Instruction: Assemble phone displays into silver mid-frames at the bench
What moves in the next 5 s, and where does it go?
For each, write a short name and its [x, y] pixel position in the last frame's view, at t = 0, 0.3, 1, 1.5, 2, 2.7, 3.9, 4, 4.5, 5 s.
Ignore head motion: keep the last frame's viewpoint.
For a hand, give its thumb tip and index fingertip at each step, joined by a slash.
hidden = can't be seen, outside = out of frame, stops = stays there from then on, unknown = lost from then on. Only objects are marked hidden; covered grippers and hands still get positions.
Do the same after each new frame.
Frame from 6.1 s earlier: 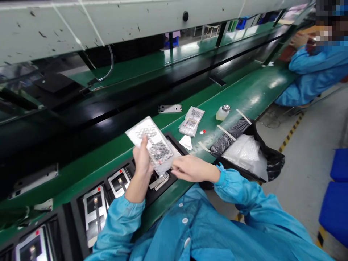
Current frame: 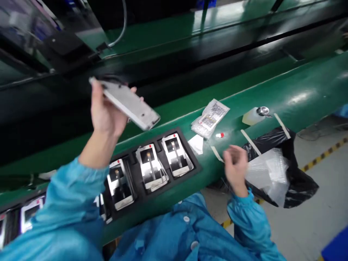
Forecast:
silver phone mid-frame: [126, 103] [98, 185] [127, 191] [147, 194] [138, 199] [119, 208] [85, 196] [85, 185] [53, 196] [65, 191]
phone display panel: [176, 154] [180, 155] [171, 157] [140, 165] [134, 162] [123, 155] [153, 161] [151, 162] [134, 170] [96, 205]
left hand: [101, 82]/[122, 74] [53, 179]/[100, 155] [92, 173]/[137, 157] [137, 201]/[151, 164] unknown
right hand: [223, 154]/[229, 149] [180, 154]/[192, 155] [178, 156]/[184, 161] [147, 166]/[151, 148] [212, 137]/[211, 144] [220, 133]/[223, 136] [174, 160]/[152, 154] [171, 161]/[152, 154] [147, 187]/[151, 160] [132, 242]/[122, 196]

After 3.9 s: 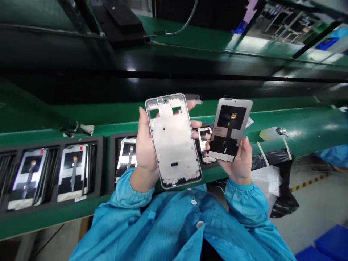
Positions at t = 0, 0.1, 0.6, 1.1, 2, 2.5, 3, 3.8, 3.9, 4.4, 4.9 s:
silver phone mid-frame: [173, 141] [165, 135] [156, 131] [159, 132] [162, 130] [164, 129] [173, 142] [187, 152] [192, 155] [201, 165] [194, 156]
phone display panel: [230, 130] [229, 130] [227, 128] [222, 137] [193, 142] [191, 136] [180, 131] [187, 152] [192, 155] [201, 165] [194, 157]
left hand: [140, 104]/[190, 101] [127, 103]/[171, 94] [114, 101]/[161, 94] [117, 98]/[149, 81] [131, 102]/[152, 85] [143, 108]/[147, 89] [171, 140]/[168, 105] [157, 115]/[192, 121] [170, 121]/[200, 131] [184, 149]/[216, 141] [189, 114]/[205, 129]
right hand: [243, 134]/[210, 130] [240, 134]/[211, 129] [224, 146]/[215, 132] [216, 178]/[209, 146] [197, 178]/[194, 143] [197, 174]/[193, 138] [181, 168]/[180, 127] [216, 131]/[193, 107] [217, 125]/[182, 125] [211, 147]/[206, 164] [214, 118]/[207, 144]

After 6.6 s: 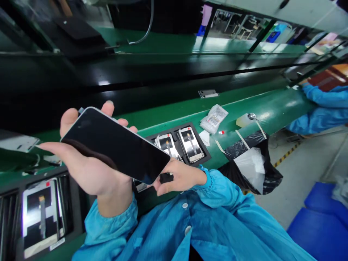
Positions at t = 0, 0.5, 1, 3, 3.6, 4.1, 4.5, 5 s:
silver phone mid-frame: [115, 146] [165, 108] [185, 93] [213, 100] stops
phone display panel: [115, 146] [165, 108] [185, 93] [213, 100] stops
silver phone mid-frame: [208, 94] [208, 94] [208, 94] hidden [172, 156] [174, 164] [179, 176] [180, 201]
phone display panel: [191, 144] [189, 143] [194, 140] [199, 133] [193, 123] [201, 124] [210, 130] [218, 152]
right hand: [150, 199]/[155, 190] [187, 151]/[194, 146] [185, 155]/[200, 147] [195, 138]/[195, 123] [217, 133]/[209, 138] [219, 129]/[223, 134] [218, 132]/[224, 135] [230, 129]/[221, 133]

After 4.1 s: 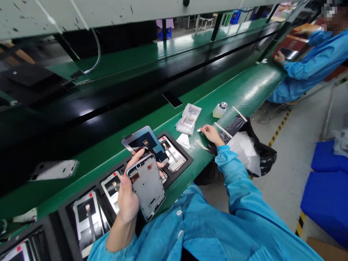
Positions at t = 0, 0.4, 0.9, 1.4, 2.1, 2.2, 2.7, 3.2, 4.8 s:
silver phone mid-frame: [147, 186] [145, 204] [137, 242] [141, 253] outside outside outside outside [133, 211]
phone display panel: [146, 146] [145, 155] [141, 178] [152, 188] [159, 191] [159, 189] [165, 193] [184, 185] hidden
left hand: [119, 174]/[142, 151] [101, 188]/[141, 155] [71, 234]/[137, 172] [77, 239]/[131, 191] outside/[88, 219] outside/[87, 219] outside/[69, 246] outside/[90, 260] [74, 208]/[112, 170]
right hand: [198, 128]/[203, 132] [199, 130]/[204, 132] [201, 129]/[197, 133] [163, 193]/[158, 187] [168, 199]/[152, 197] [168, 199]/[153, 194] [168, 219]/[162, 194] [187, 210]/[178, 186] unknown

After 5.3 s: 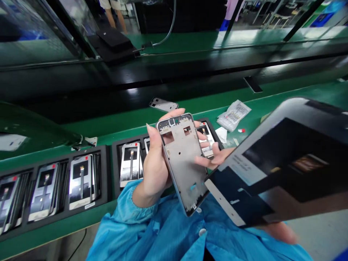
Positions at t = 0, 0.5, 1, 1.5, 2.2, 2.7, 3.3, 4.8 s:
silver phone mid-frame: [185, 163] [173, 169] [160, 153] [159, 143] [154, 134] [174, 138] [172, 139] [191, 152]
phone display panel: hidden hidden [240, 135] [236, 133] [198, 147] [203, 132] [175, 136] [192, 154]
left hand: [149, 117]/[184, 112] [138, 119]/[178, 114] [120, 110]/[155, 102] [117, 108]/[149, 99] [116, 104]/[142, 96] [166, 119]/[169, 107] [166, 134]/[169, 108] [183, 132]/[203, 128]

